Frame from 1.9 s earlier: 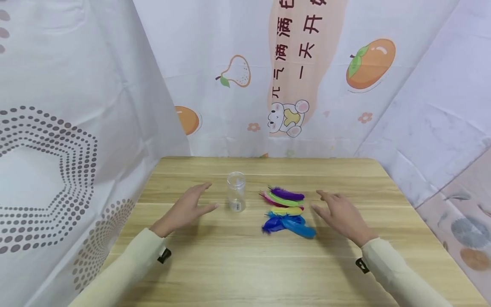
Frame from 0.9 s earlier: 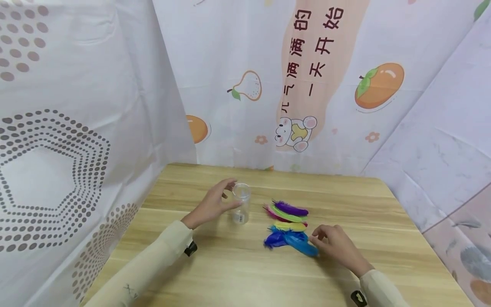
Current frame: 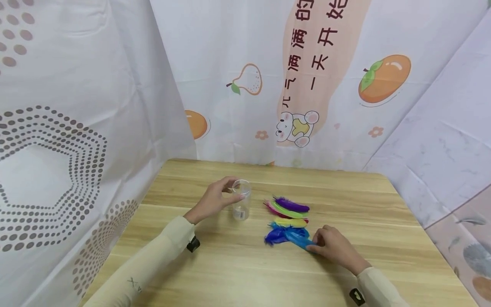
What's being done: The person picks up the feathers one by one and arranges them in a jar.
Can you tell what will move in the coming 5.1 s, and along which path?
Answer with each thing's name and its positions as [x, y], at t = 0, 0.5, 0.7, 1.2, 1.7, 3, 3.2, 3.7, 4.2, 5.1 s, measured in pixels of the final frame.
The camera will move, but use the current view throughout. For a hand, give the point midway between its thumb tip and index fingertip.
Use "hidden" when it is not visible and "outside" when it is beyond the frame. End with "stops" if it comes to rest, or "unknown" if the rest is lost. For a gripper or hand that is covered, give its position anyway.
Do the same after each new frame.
light blue feather: [300, 241] [300, 241] [301, 242] [300, 242] [304, 240] [300, 216] [300, 212] [298, 205] [295, 199] [283, 189]
right hand: [310, 250] [313, 250] [313, 252] [317, 243] [318, 235] [317, 215] [317, 211] [315, 204] [312, 198] [299, 188]

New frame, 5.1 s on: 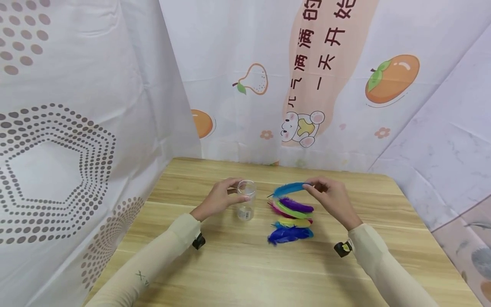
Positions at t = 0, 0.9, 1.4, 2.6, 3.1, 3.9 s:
light blue feather: [288, 188] [277, 182] [271, 178] [253, 181] [246, 186] [245, 188]
right hand: [304, 187] [292, 179] [287, 176] [263, 178] [252, 180] [247, 183]

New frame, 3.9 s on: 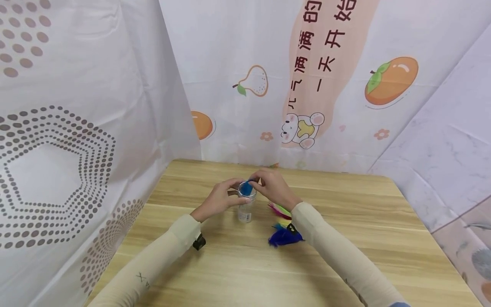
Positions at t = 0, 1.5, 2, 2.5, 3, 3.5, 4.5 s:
light blue feather: [245, 190] [248, 204] stops
right hand: [247, 184] [293, 199] [304, 205] [305, 210] [307, 214] [311, 211] [317, 202]

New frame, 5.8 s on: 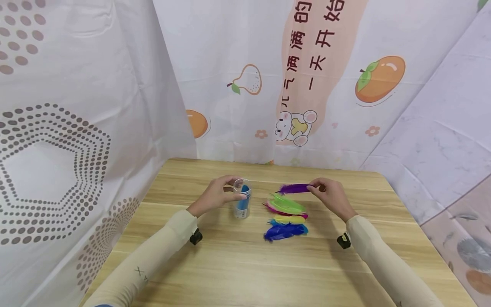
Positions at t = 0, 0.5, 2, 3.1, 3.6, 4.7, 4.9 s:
purple feather: [294, 188] [290, 186] [274, 178] [262, 177] [256, 180] [243, 184] [242, 185]
right hand: [308, 189] [304, 186] [288, 177] [277, 174] [268, 177] [248, 180] [246, 182]

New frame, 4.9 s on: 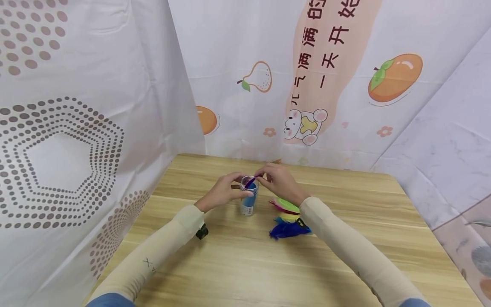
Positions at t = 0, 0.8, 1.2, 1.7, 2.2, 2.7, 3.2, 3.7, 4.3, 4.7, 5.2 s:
purple feather: [250, 182] [250, 189] [250, 195] stops
right hand: [254, 179] [249, 182] [249, 181] [261, 179] [275, 185] [287, 191] [298, 197] [306, 205] [309, 211] stops

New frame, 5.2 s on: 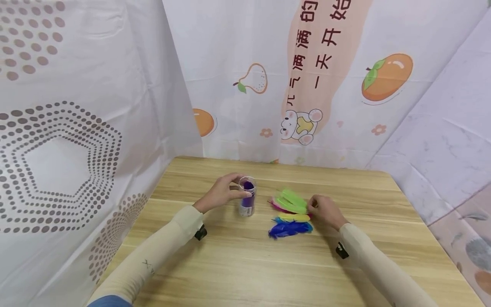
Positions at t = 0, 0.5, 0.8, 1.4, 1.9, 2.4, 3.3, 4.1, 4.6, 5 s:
lime green feather: [294, 198] [296, 197] [298, 196] [297, 193] [296, 190] [295, 187] [291, 183] [287, 178] [285, 177] [281, 175]
right hand: [309, 210] [311, 200] [312, 200] [312, 194] [312, 192] [311, 189] [307, 184] [305, 180] [303, 179] [299, 177]

